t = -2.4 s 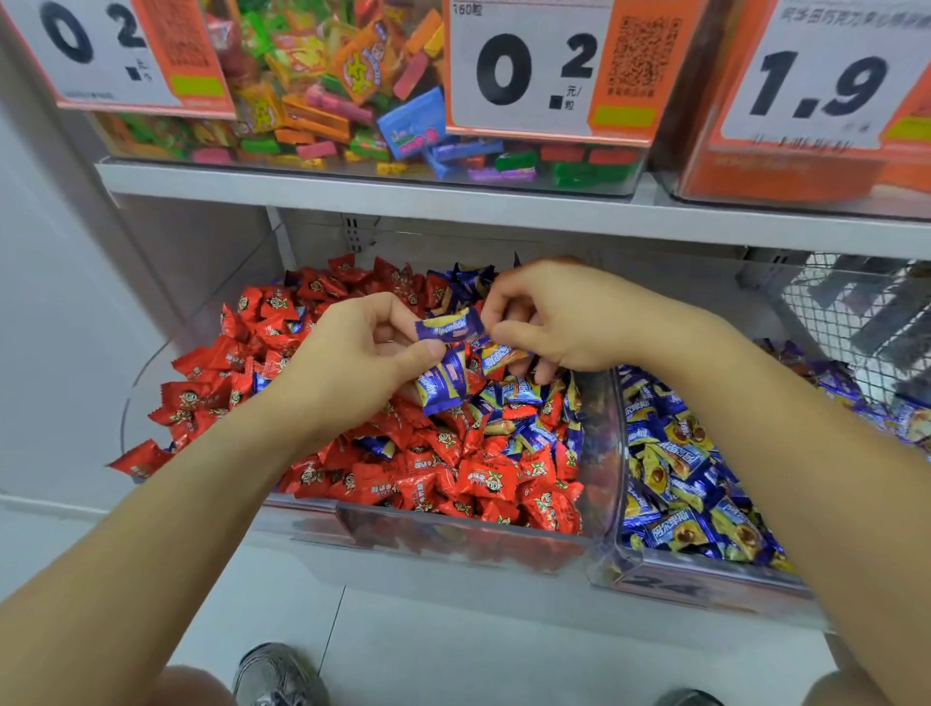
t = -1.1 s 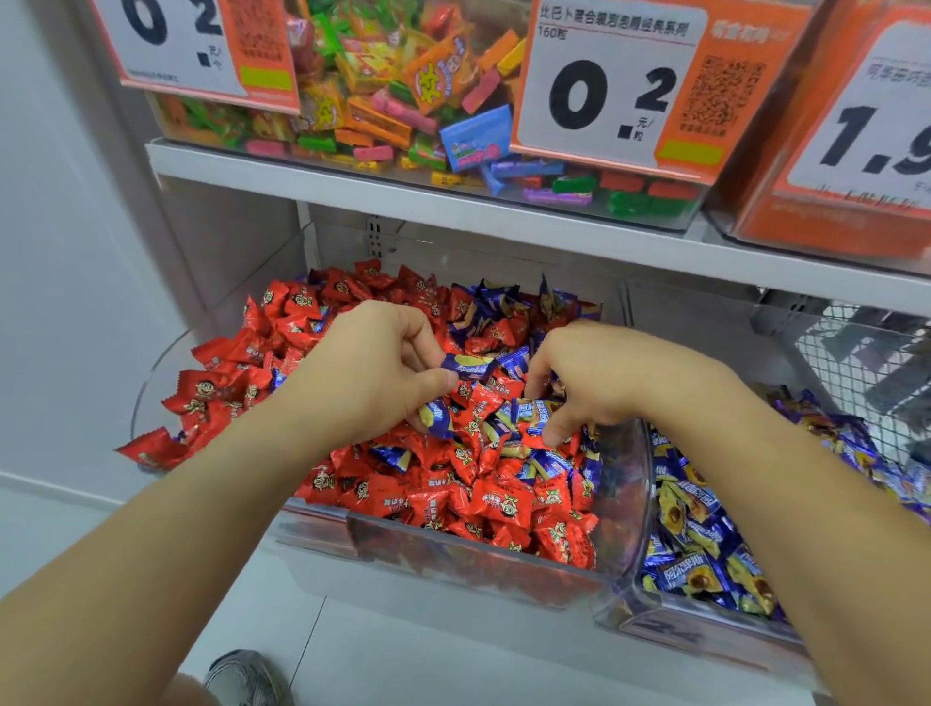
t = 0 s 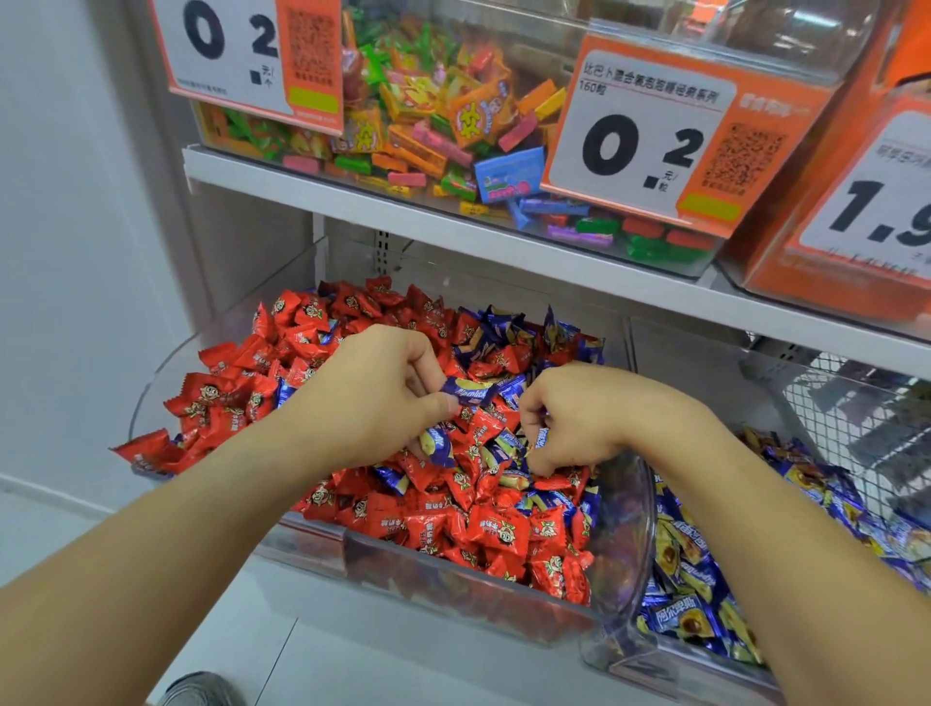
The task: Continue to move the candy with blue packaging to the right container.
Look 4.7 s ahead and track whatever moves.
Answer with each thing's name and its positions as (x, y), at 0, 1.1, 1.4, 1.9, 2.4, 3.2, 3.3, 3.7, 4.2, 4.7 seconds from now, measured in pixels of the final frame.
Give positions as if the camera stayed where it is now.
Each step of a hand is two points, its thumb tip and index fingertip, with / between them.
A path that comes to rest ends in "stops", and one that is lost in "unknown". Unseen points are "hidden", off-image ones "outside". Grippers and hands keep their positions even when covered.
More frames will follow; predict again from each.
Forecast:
bunch of blue wrapped candies: (454, 410) (705, 382) hidden hidden hidden hidden hidden hidden hidden hidden
bunch of blue wrapped candies: (540, 435) (773, 401) (828, 448) hidden hidden hidden hidden hidden hidden hidden
bunch of blue wrapped candies: hidden hidden hidden hidden (517, 392) (519, 381) (515, 389) (577, 340) (600, 380) (597, 386)
bunch of blue wrapped candies: hidden hidden hidden hidden hidden hidden hidden hidden (544, 429) (510, 431)
left hand: (457, 397)/(435, 395) (720, 400)/(691, 392) (745, 447)/(754, 398) (504, 488)/(483, 462) (439, 522)/(469, 456) (473, 408)/(467, 400) (479, 404)/(474, 402) (508, 377)/(505, 375) (551, 428)/(549, 406) (515, 443)/(507, 418)
right hand: (529, 466)/(539, 445) (727, 397)/(729, 377) (784, 452)/(779, 396) (648, 412)/(638, 403) (554, 437)/(534, 413) (500, 391)/(509, 369) (500, 407)/(503, 376) (561, 348)/(556, 332) (590, 392)/(564, 398) (566, 498)/(565, 411)

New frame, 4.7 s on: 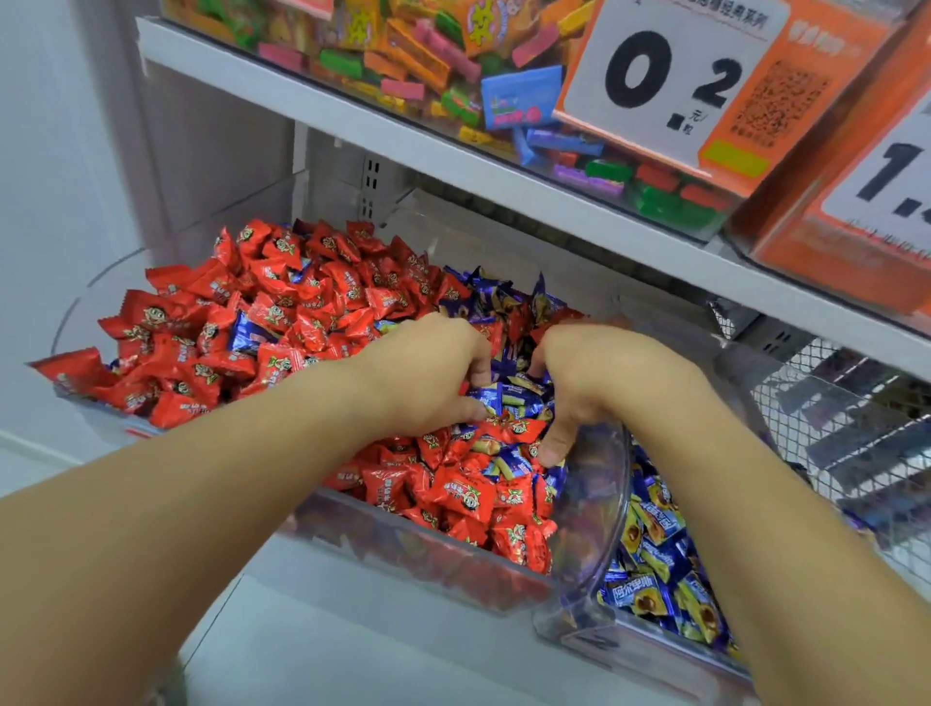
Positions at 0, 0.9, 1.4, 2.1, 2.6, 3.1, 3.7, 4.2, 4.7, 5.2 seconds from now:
bunch of blue wrapped candies: (580, 356) (574, 367) (568, 354) (537, 392) (555, 382) (593, 365) (689, 399) (823, 454) hidden hidden
bunch of blue wrapped candies: (484, 397) (527, 364) (494, 367) (471, 382) (474, 360) (527, 330) (603, 362) hidden hidden hidden
left hand: (489, 410)/(483, 384) (548, 387)/(518, 364) (502, 378)/(483, 352) (482, 396)/(467, 369) (487, 366)/(467, 344) (551, 331)/(555, 344) (615, 365)/(627, 362) (715, 406)/(734, 336) (511, 476)/(516, 433) (475, 456)/(477, 421)
right hand: (535, 470)/(542, 383) (511, 397)/(520, 395) (525, 361)/(522, 363) (541, 453)/(524, 397) (518, 421)/(523, 375) (544, 367)/(597, 340) (669, 378)/(661, 375) (820, 380)/(769, 390) (580, 419)/(566, 392) (499, 502)/(465, 390)

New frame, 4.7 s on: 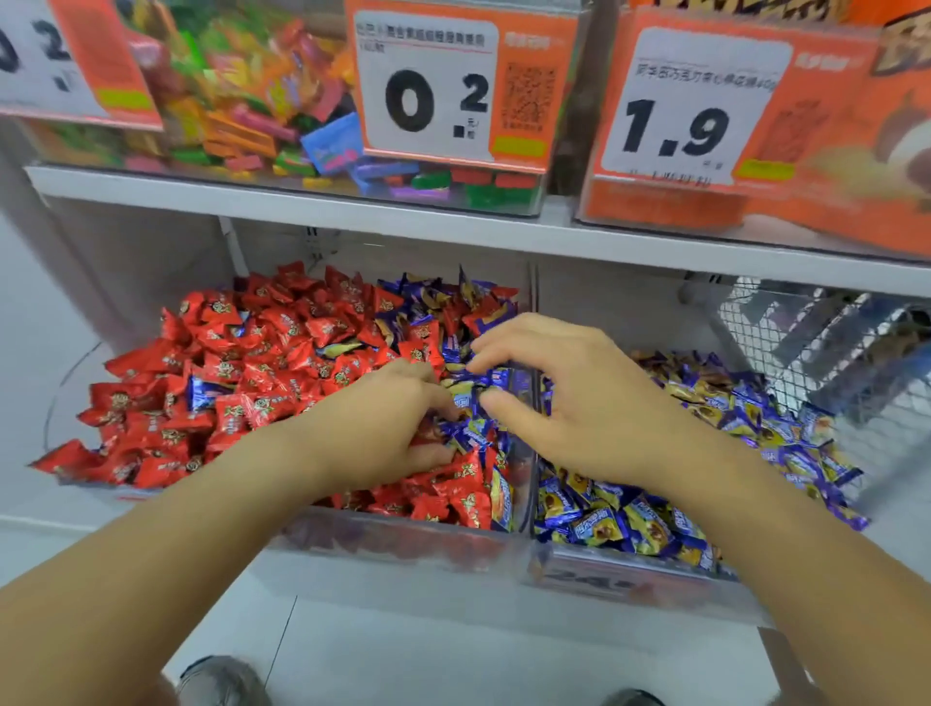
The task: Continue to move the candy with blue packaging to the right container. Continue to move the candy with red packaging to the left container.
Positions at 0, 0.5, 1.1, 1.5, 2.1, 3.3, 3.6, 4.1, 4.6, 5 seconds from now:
bunch of blue wrapped candies: hidden (450, 407) (464, 376) (480, 355) (478, 349) (600, 348) hidden hidden hidden hidden
bunch of blue wrapped candies: hidden hidden hidden (440, 361) (371, 371) (513, 317) hidden hidden hidden hidden
left hand: (460, 452)/(463, 413) (425, 443)/(425, 412) (459, 433)/(424, 377) (465, 428)/(437, 349) (384, 365)/(392, 352) (530, 320)/(537, 304) (648, 386)/(661, 308) (471, 455)/(483, 416) (440, 440)/(430, 424) (422, 436)/(438, 409)
right hand: (487, 390)/(472, 370) (452, 477)/(414, 387) (461, 418)/(446, 386) (471, 387)/(441, 336) (468, 347)/(446, 362) (603, 327)/(591, 363) (685, 332)/(685, 335) (611, 392)/(589, 356) (482, 380)/(473, 322) (485, 422)/(463, 350)

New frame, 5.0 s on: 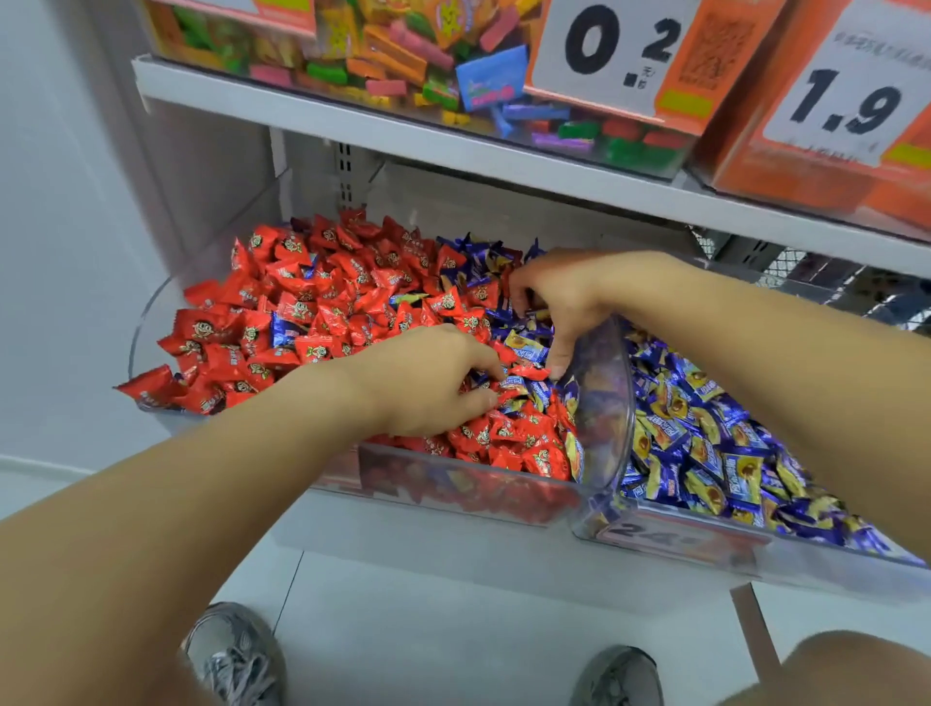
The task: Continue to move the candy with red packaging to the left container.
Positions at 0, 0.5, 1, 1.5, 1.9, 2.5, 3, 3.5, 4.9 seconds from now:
bunch of blue wrapped candies: hidden (516, 342) (463, 310) (479, 341) (492, 323) (483, 346) (458, 332) (457, 319) hidden
bunch of blue wrapped candies: hidden hidden hidden (392, 337) (374, 323) (384, 290) (378, 354) (373, 372) hidden
left hand: (500, 393)/(508, 369) (498, 369)/(494, 367) (458, 365)/(439, 261) (418, 373)/(430, 311) (397, 332)/(414, 312) (364, 263)/(411, 268) (432, 385)/(376, 373) (399, 394)/(367, 382) (593, 325)/(624, 309)
right hand: (551, 386)/(524, 315) (541, 397)/(485, 329) (470, 361)/(443, 319) (471, 344)/(451, 317) (485, 341)/(468, 314) (474, 376)/(445, 326) (449, 355)/(425, 298) (430, 327)/(436, 318) (755, 297)/(730, 281)

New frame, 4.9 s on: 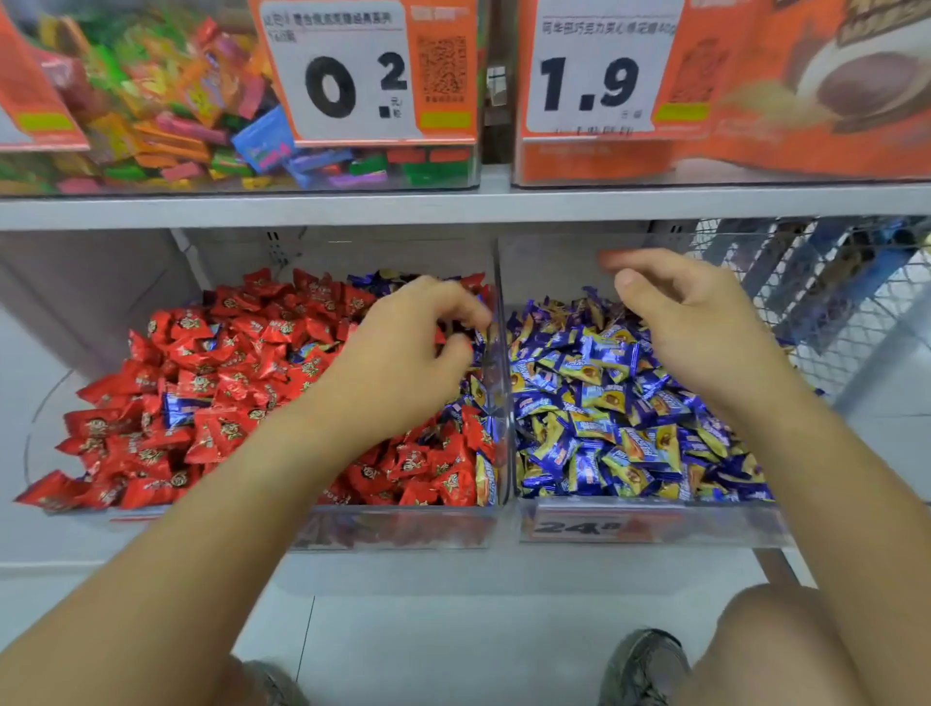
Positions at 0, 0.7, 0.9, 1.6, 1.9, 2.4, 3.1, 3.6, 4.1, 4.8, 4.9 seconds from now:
bunch of blue wrapped candies: hidden (381, 379) (379, 377) (374, 351) (382, 361) (378, 378) (403, 313) (421, 318) (411, 372) (410, 334) (407, 302)
bunch of blue wrapped candies: hidden hidden hidden (290, 341) (370, 400) (274, 332) (322, 324) (383, 351) (362, 378) (343, 321) (341, 292)
left hand: (465, 335)/(493, 312) (310, 433)/(330, 370) (299, 439)/(305, 363) (285, 327)/(289, 321) (404, 400)/(368, 374) (295, 322)/(255, 340) (309, 330)/(302, 340) (416, 360)/(376, 366) (371, 394)/(371, 378) (331, 309)/(307, 352) (327, 284)/(318, 335)
right hand: (619, 271)/(595, 259) (367, 441)/(355, 362) (373, 416)/(369, 369) (377, 353)/(349, 342) (373, 388)/(363, 362) (366, 420)/(355, 373) (370, 328)/(392, 337) (392, 345)/(425, 347) (419, 431)/(397, 397) (380, 323)/(406, 335) (376, 281)/(395, 307)

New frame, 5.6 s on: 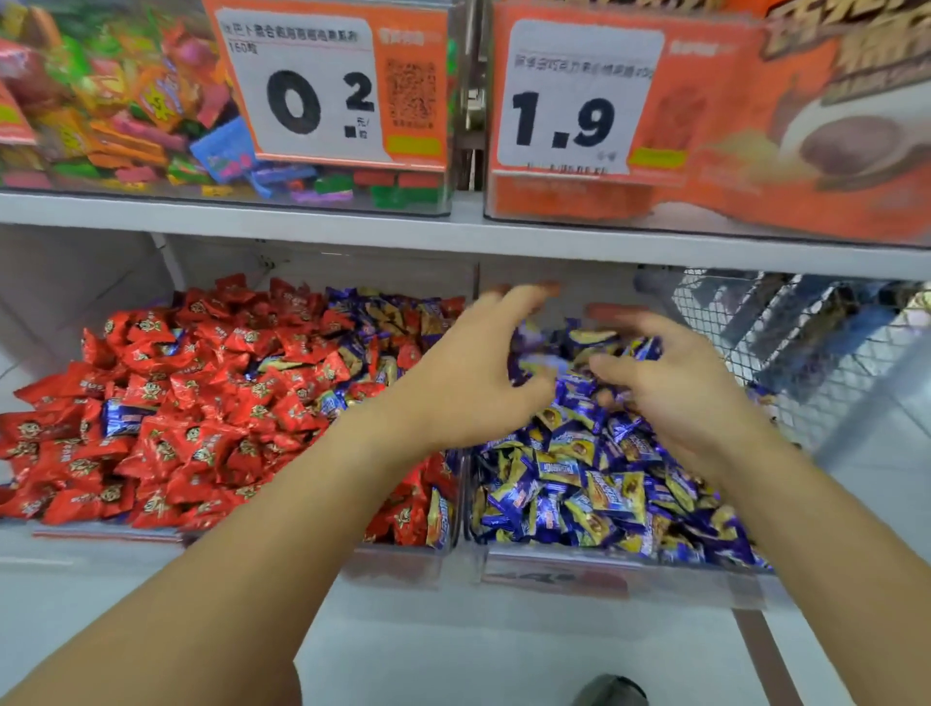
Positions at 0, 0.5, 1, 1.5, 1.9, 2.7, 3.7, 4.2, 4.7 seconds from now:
bunch of blue wrapped candies: hidden hidden (370, 320) (348, 368) (359, 362) (366, 412) (372, 393) (353, 420) (366, 382)
bunch of blue wrapped candies: hidden hidden hidden hidden hidden (311, 431) (304, 427) (288, 379) (296, 320)
left hand: (555, 370)/(557, 296) (350, 409)/(357, 366) (292, 377)/(278, 392) (283, 396)/(299, 335) (289, 397)/(290, 317) (310, 428)/(323, 396) (314, 431)/(318, 406) (274, 372)/(264, 377) (266, 331)/(254, 349)
right hand: (584, 361)/(583, 314) (419, 333)/(398, 322) (373, 380)/(343, 295) (390, 381)/(319, 333) (383, 422)/(340, 341) (329, 480)/(309, 387) (348, 372)/(338, 384) (322, 457)/(344, 431) (333, 356)/(350, 364)

